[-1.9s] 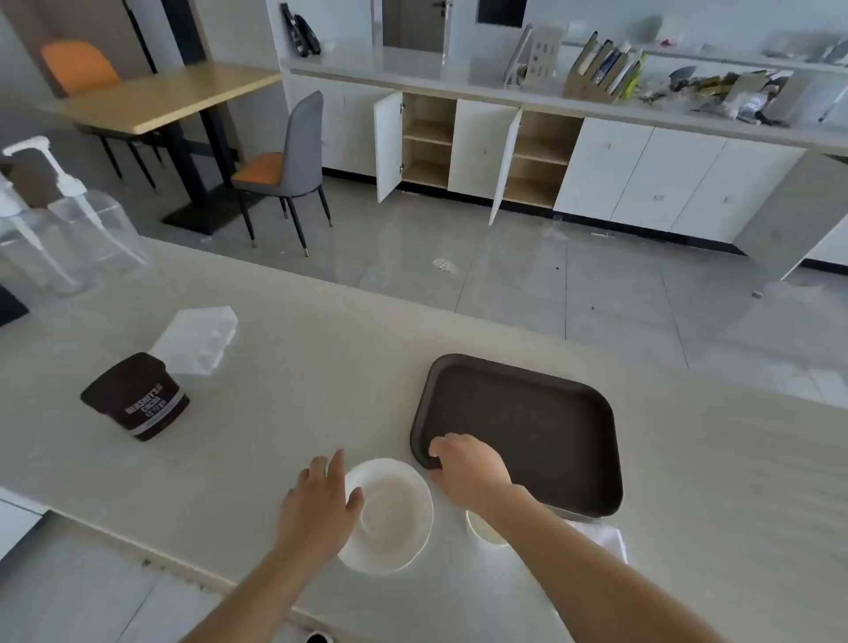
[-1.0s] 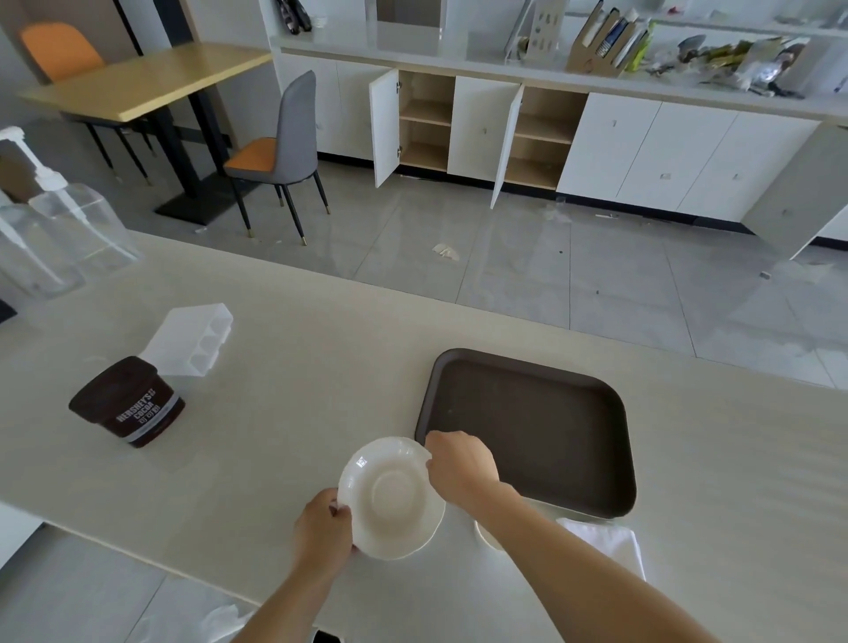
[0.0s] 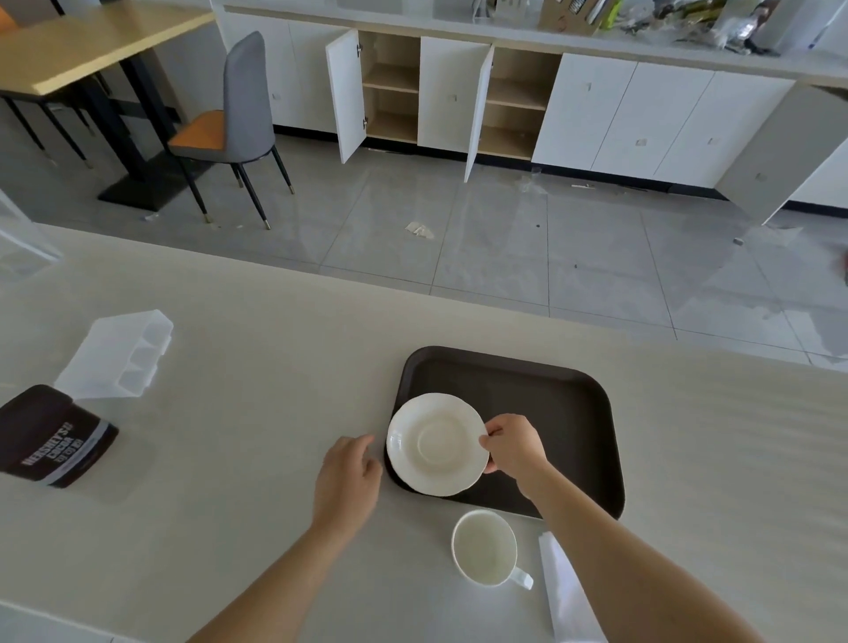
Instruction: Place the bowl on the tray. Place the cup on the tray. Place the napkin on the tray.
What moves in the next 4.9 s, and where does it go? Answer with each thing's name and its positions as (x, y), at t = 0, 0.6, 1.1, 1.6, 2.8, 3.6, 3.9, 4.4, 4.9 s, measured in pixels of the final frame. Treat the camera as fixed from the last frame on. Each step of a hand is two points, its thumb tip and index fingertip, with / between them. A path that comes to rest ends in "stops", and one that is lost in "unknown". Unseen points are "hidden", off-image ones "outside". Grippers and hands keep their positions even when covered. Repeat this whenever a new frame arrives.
white cup with handle: (485, 549) (485, 549) (485, 549) (482, 544) (521, 451) stops
folded white napkin: (570, 594) (570, 594) (570, 594) (570, 594) (570, 594) (570, 594) (570, 594) (594, 600) (662, 523)
left hand: (367, 464)/(370, 444) (366, 479)/(360, 453) stops
right hand: (490, 440)/(480, 441) (485, 439)/(480, 437) (550, 500)/(530, 487) (512, 582)/(509, 567) (562, 454)/(550, 446) (635, 539)/(635, 528) (596, 571)/(626, 561) (593, 587)/(621, 595) (665, 521)/(683, 528)

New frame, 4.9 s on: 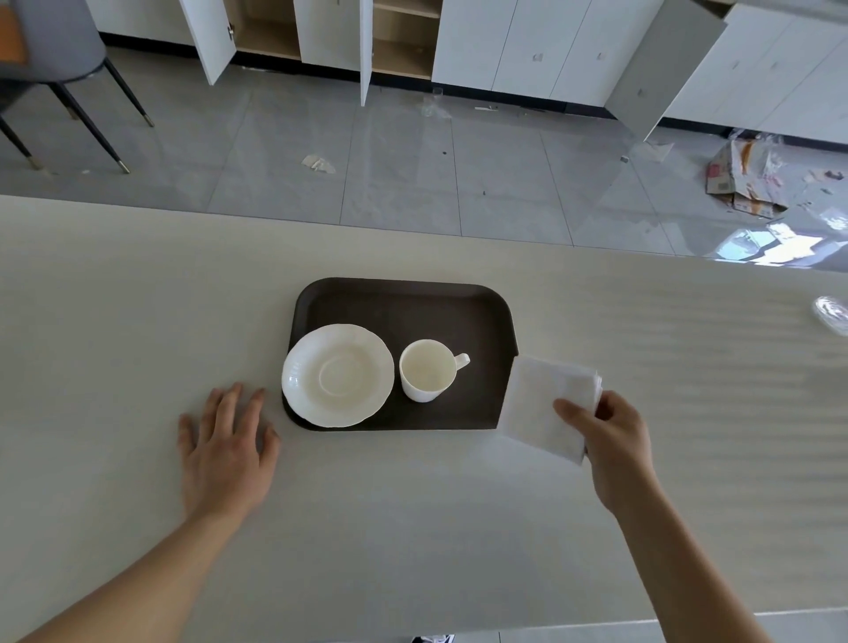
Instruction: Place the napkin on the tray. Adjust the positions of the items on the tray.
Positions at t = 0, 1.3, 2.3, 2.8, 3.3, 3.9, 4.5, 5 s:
white shallow bowl: (338, 375) (338, 375) (335, 375) (337, 375) (350, 353) (344, 331) (339, 319) (338, 313)
folded white napkin: (549, 407) (487, 380) (468, 380) stops
right hand: (557, 408)/(572, 411) (499, 348)/(504, 350) (369, 329)/(376, 327) (368, 333)/(364, 334) (389, 318)/(380, 320) (390, 307)/(382, 304) (390, 303)/(383, 299) (390, 302)/(385, 296)

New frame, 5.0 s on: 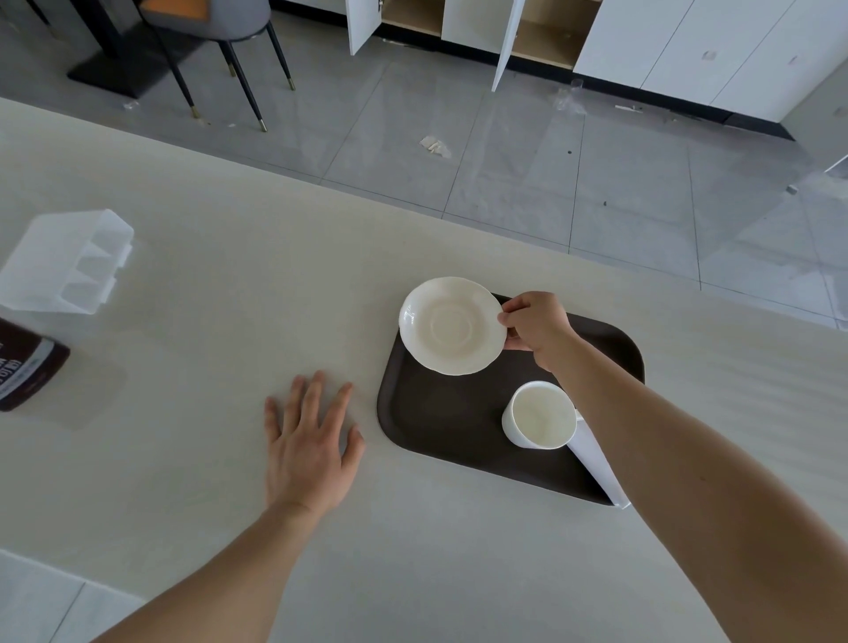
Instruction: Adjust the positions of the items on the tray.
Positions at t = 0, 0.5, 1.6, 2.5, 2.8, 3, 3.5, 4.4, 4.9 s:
white cup with handle: (539, 415) (539, 415) (547, 382) (547, 345) (549, 340) stops
right hand: (505, 322)/(503, 315) (563, 341)/(548, 339) (592, 388)/(586, 394) (557, 370)/(562, 393) (551, 362)/(550, 385) (546, 359)/(545, 383) (538, 363)/(539, 377) (527, 369)/(535, 373) (668, 439)/(685, 428)

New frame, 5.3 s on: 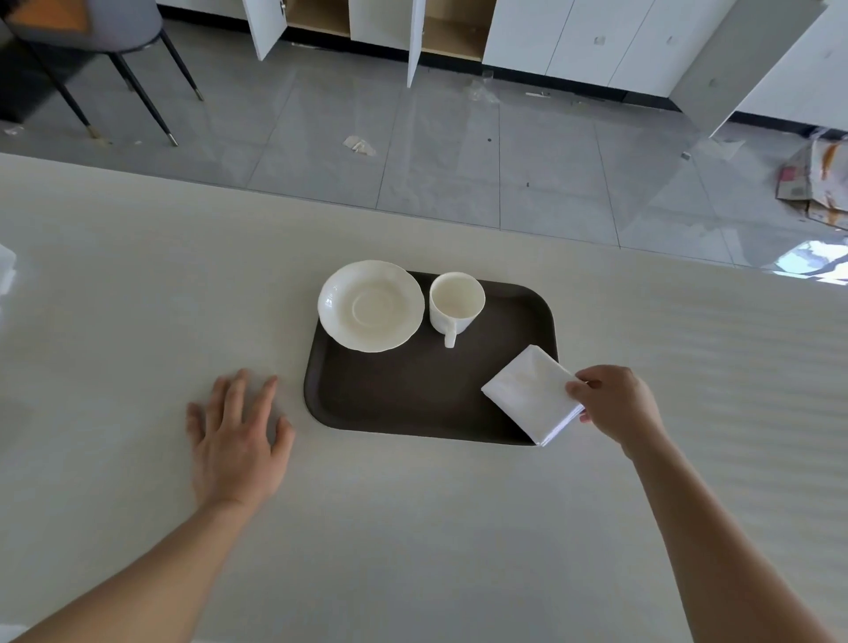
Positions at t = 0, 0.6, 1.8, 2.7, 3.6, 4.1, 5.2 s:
folded white napkin: (534, 394) (525, 360) (516, 344) (511, 325) (517, 327) (519, 326) (509, 327)
left hand: (278, 423)/(266, 386) (279, 422)/(267, 385) (278, 422)/(267, 385) (278, 421)/(267, 386) (405, 448)/(417, 431) (494, 390)/(488, 354) (499, 395)/(494, 350)
right hand: (578, 392)/(573, 402) (558, 375)/(556, 372) (528, 384)/(530, 369) (524, 361)/(525, 345) (528, 368)/(531, 343) (535, 367)/(537, 354) (521, 345)/(533, 308)

